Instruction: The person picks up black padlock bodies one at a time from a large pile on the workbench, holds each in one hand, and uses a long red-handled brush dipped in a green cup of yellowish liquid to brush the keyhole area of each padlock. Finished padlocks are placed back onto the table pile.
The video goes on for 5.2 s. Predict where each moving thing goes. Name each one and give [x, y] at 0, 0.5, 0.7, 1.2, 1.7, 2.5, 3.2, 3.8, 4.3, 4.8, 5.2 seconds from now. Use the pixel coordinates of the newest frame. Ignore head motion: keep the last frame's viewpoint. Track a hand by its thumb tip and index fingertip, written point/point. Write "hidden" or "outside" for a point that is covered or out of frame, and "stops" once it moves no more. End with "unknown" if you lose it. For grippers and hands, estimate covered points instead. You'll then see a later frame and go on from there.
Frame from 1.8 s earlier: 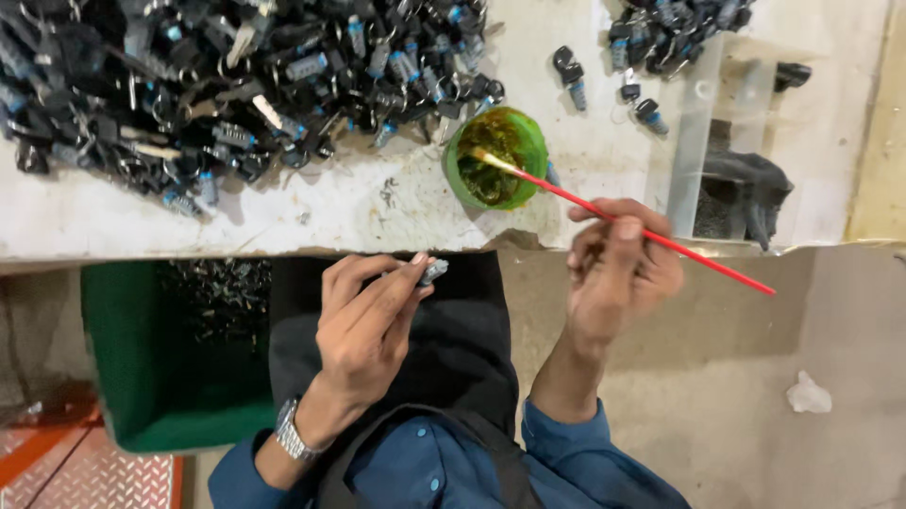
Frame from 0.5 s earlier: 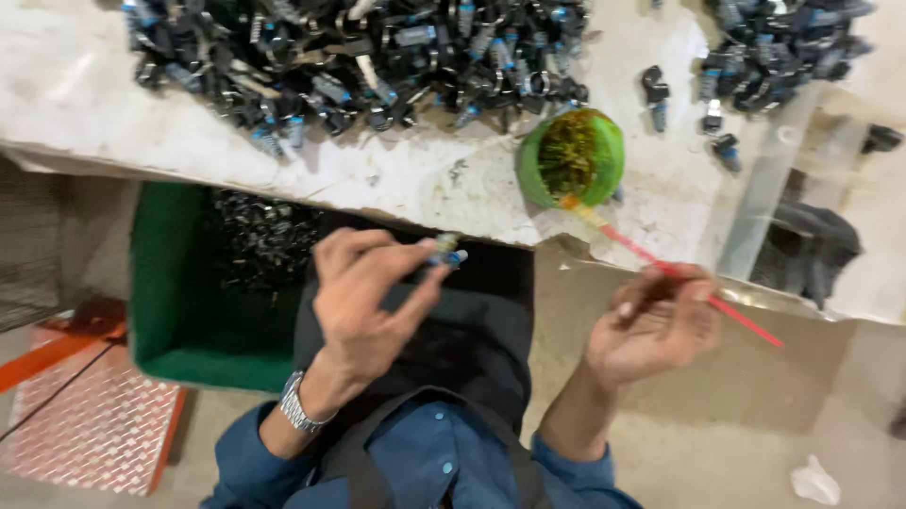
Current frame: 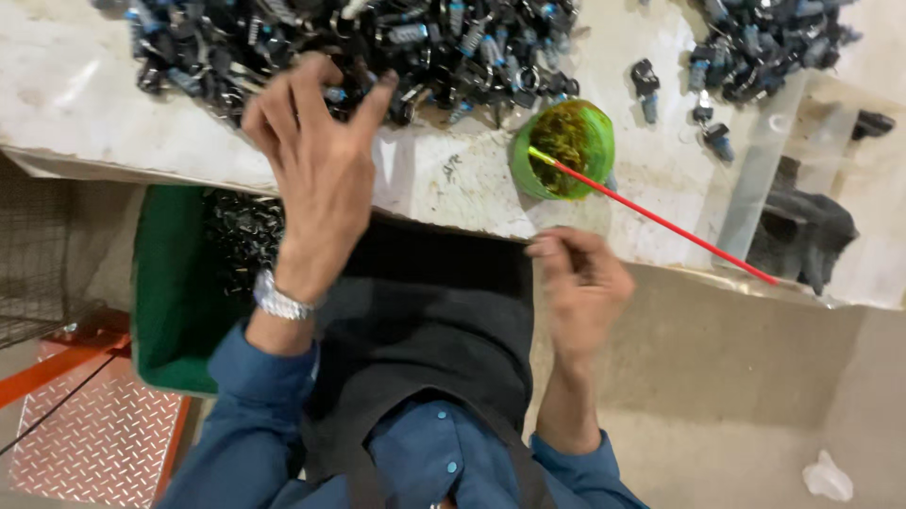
red-handled brush: [653, 216] [653, 216] [653, 216] [653, 216] [652, 218] [612, 267] [652, 228] [649, 213] stops
lock cylinder with black keys: [348, 88] [347, 197] [435, 235] [486, 266] [476, 257] [476, 244] [338, 233] hidden hidden hidden hidden
lock cylinder with black keys: hidden [380, 111] [380, 111] [380, 111] [380, 111] [380, 111] [380, 111] [389, 113] [429, 214] [393, 215] [362, 246]
left hand: [359, 119]/[385, 89] [371, 201]/[346, 176] [431, 233]/[445, 209] [484, 278]/[478, 253] [473, 272]/[467, 243] [477, 258]/[466, 228] [356, 236]/[340, 212] [380, 135]/[369, 108] [428, 222]/[438, 195] [402, 230]/[398, 198] [386, 243]/[372, 240]
right hand: [547, 238]/[550, 232] [452, 249]/[447, 228] [486, 268]/[488, 257] [504, 264]/[513, 255] [651, 228]/[640, 210] [662, 282]/[631, 270] [676, 232]/[653, 217] [452, 228]/[466, 190] [473, 242]/[481, 229] [473, 240]/[468, 222] [445, 235]/[440, 209]

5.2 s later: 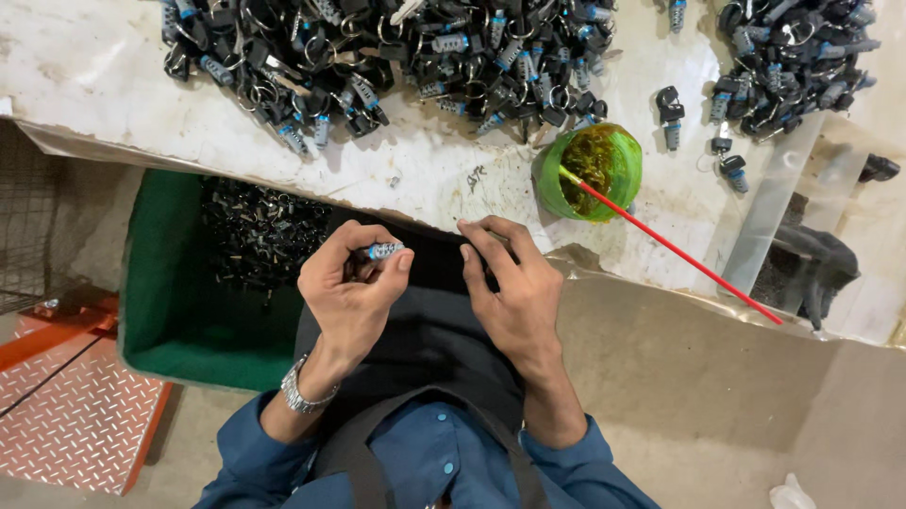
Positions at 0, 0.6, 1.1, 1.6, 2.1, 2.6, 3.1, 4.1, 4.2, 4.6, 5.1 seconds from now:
red-handled brush: [670, 246] [670, 246] [670, 246] [670, 246] [670, 246] [670, 246] [670, 246] [684, 257] [716, 266] [699, 275] [649, 282]
lock cylinder with black keys: [378, 252] [428, 238] [478, 263] [42, 41] hidden hidden hidden hidden hidden hidden hidden
lock cylinder with black keys: hidden hidden hidden hidden hidden [316, 101] [417, 192] [485, 246] stops
left hand: [402, 250]/[388, 246] [428, 252]/[423, 213] [473, 281]/[468, 249] [80, 41]/[9, 3] [333, 142]/[294, 124] [334, 112]/[294, 58] [432, 194]/[421, 160] [480, 256]/[484, 225] [481, 259]/[488, 233] [490, 256]/[485, 226] [488, 258]/[481, 225]
right hand: [463, 247]/[461, 221] [473, 255]/[471, 245] [504, 263]/[511, 256] [496, 256]/[494, 252] [471, 274]/[470, 265] [462, 277]/[462, 270] [500, 259]/[499, 248] [673, 253]/[648, 240] [713, 264]/[684, 247] [727, 288]/[691, 271] [684, 295]/[646, 285]

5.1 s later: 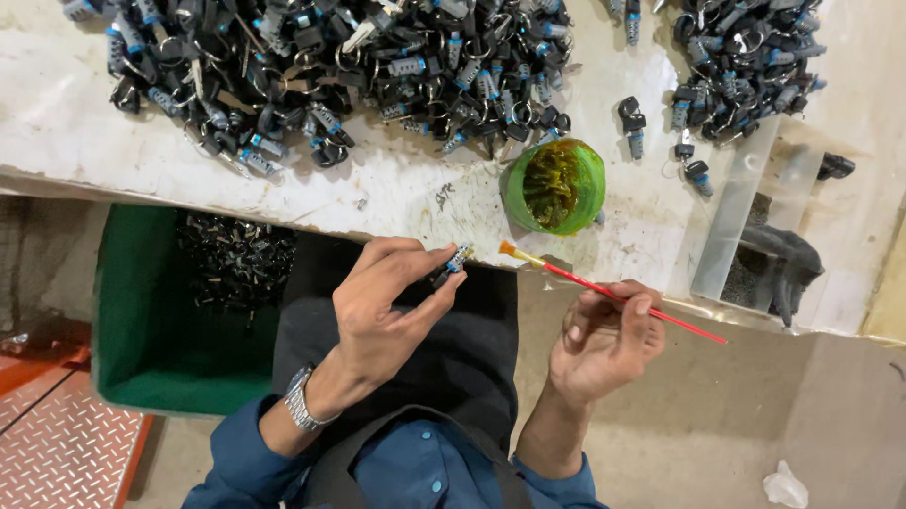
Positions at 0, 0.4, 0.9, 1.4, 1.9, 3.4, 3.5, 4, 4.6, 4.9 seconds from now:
red-handled brush: [613, 294] [660, 271] [639, 251] [639, 251] [639, 251] [619, 292] [599, 291] [586, 287] [638, 248] [638, 248]
lock cylinder with black keys: [452, 264] [324, 241] hidden hidden hidden hidden hidden hidden hidden hidden
lock cylinder with black keys: [328, 133] [328, 133] [354, 183] [367, 204] [461, 291] [451, 271] [457, 272] [451, 273] hidden hidden
left hand: [455, 277]/[446, 245] [338, 243]/[320, 223] [365, 201]/[347, 183] [381, 197]/[364, 179] [444, 280]/[466, 292] [439, 256]/[461, 255] [442, 256]/[465, 253] [435, 259]/[462, 257] [290, 198]/[311, 161] [310, 150]/[322, 135]
right hand: [650, 303]/[614, 295] [682, 270]/[655, 258] [468, 262]/[478, 235] [452, 267]/[457, 254] [485, 286]/[490, 277] [665, 307]/[632, 296] [648, 303]/[615, 296] [629, 299]/[604, 293] [504, 260]/[501, 252] [434, 249]/[448, 205]

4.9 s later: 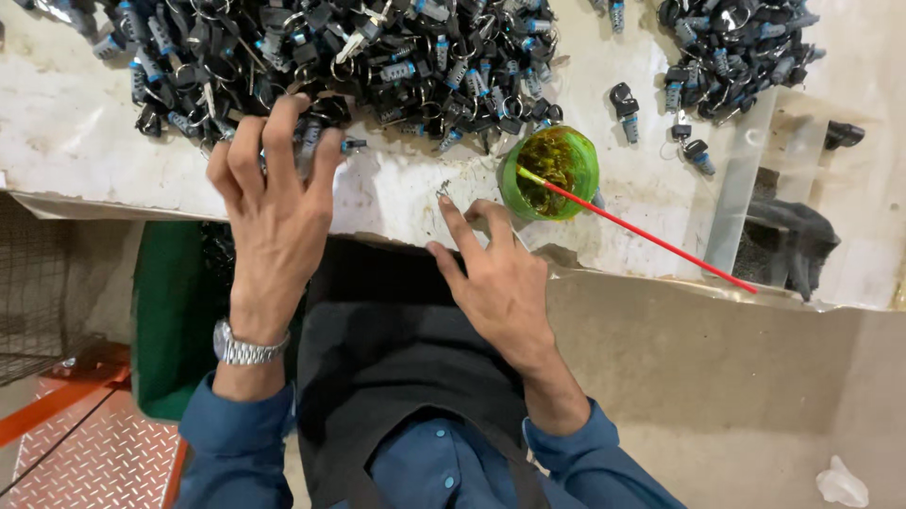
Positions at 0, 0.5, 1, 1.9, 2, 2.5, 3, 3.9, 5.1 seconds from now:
red-handled brush: [637, 230] [637, 230] [637, 230] [637, 230] [637, 230] [637, 230] [637, 230] [574, 266] [628, 242]
lock cylinder with black keys: [334, 144] [370, 235] [443, 275] [448, 259] [451, 236] [454, 268] [481, 282] [477, 262] [250, 252]
left hand: [313, 161]/[323, 146] [372, 235]/[370, 214] [474, 282]/[472, 267] [465, 264]/[457, 252] [453, 242]/[446, 221] [456, 284]/[451, 243] [466, 296]/[469, 269] [481, 278]/[469, 246] [282, 255]/[280, 228]
right hand: [437, 248]/[447, 203] [474, 268]/[478, 258] [491, 272]/[494, 262] [519, 283]/[517, 276] [522, 276]/[516, 268] [494, 280]/[498, 269] [489, 295]/[501, 287] [618, 280]/[598, 268] [603, 234]/[590, 228]

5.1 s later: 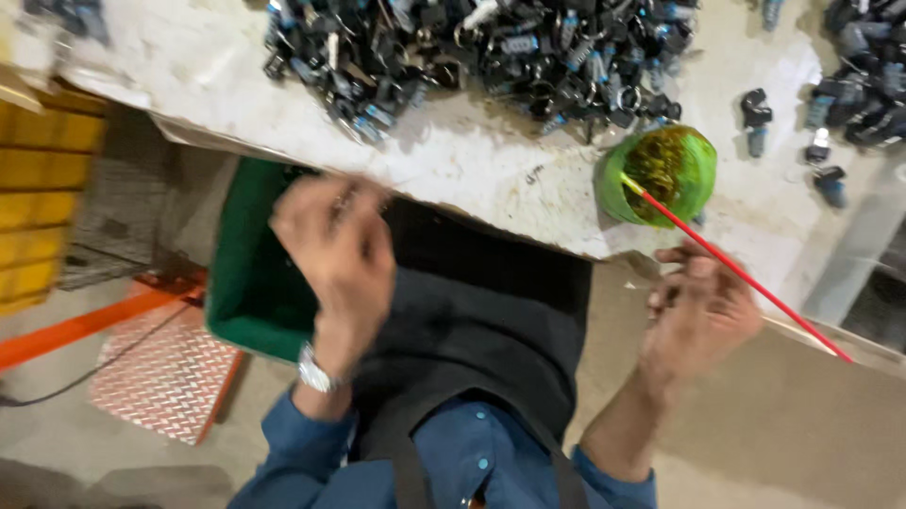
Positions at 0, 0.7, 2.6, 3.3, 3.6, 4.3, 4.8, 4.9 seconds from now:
red-handled brush: [736, 267] [736, 267] [736, 267] [680, 283] [656, 289] [749, 298] [720, 254] [720, 254]
lock cylinder with black keys: hidden [294, 172] hidden [485, 236] [530, 245] [433, 216] hidden hidden
left hand: [371, 213]/[376, 188] [269, 174]/[296, 149] [521, 284]/[530, 256] [502, 241]/[497, 215] [526, 260]/[519, 230] [434, 228]/[425, 203] [393, 129]/[380, 120] [388, 135]/[372, 126]
right hand: [705, 254]/[689, 244] [393, 217]/[392, 161] [608, 213]/[609, 211] [723, 308]/[682, 291] [711, 317]/[675, 301] [776, 314]/[739, 294] [563, 249]/[567, 233] [526, 232]/[542, 201]

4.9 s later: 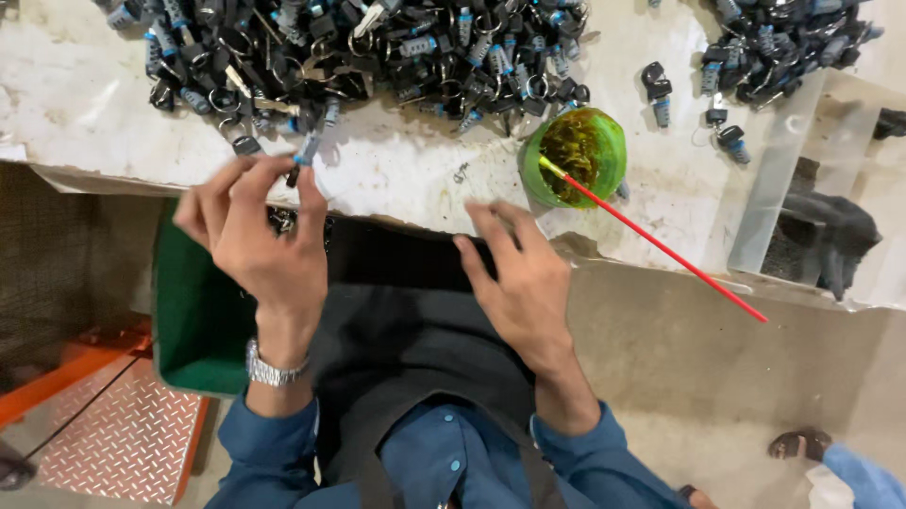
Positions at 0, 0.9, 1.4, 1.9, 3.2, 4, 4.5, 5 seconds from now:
lock cylinder with black keys: [303, 157] [417, 225] [410, 226] [426, 230] [417, 264] [446, 327] [466, 246] [504, 242]
left hand: [304, 167]/[283, 160] [414, 242]/[417, 209] [416, 239]/[406, 210] [433, 249]/[430, 217] [425, 288]/[423, 246] [439, 310]/[441, 299] [490, 248]/[478, 230] [503, 267]/[500, 227]
right hand: [468, 242]/[478, 209] [483, 204]/[481, 198] [478, 246]/[483, 214] [490, 206]/[491, 204] [516, 193]/[518, 181] [509, 225]/[490, 228] [528, 237]/[522, 237] [526, 228]/[531, 221]

